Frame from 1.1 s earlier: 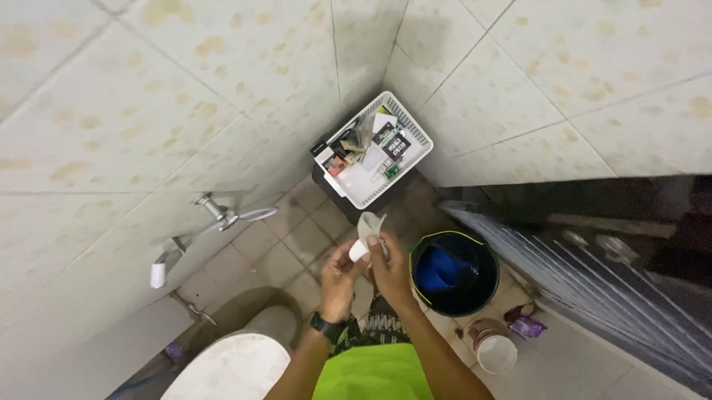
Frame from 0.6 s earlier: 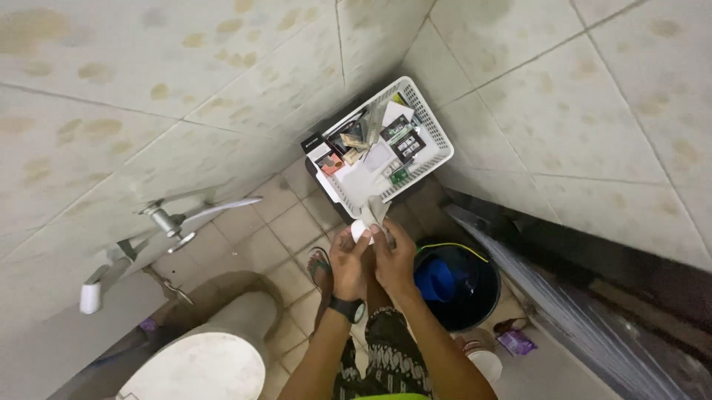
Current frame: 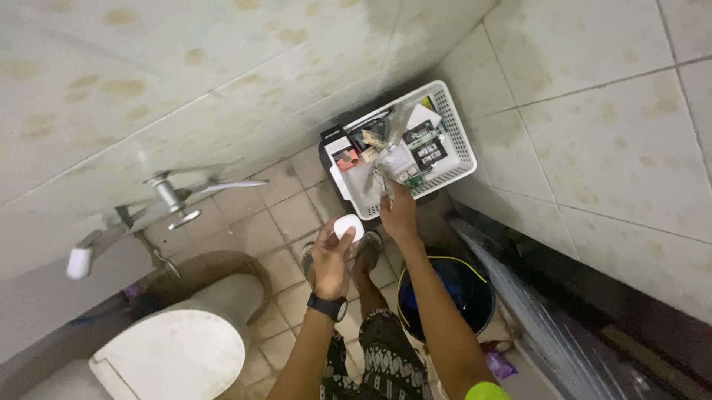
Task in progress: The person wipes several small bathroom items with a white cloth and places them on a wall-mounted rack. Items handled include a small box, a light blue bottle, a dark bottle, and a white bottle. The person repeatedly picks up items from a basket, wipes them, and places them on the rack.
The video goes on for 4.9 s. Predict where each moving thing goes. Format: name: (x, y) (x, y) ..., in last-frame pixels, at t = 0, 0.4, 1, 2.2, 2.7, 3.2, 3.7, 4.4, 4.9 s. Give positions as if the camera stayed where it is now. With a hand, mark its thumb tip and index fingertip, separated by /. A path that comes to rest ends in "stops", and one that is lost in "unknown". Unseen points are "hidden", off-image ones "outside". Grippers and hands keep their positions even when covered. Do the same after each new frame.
small white rounded box: (348, 228) (308, 294) outside outside outside hidden hidden hidden hidden
left hand: (353, 227)/(339, 217) (315, 296)/(302, 274) outside outside outside outside outside outside outside
right hand: (387, 195)/(387, 179) (317, 316)/(314, 289) outside outside outside outside outside outside outside

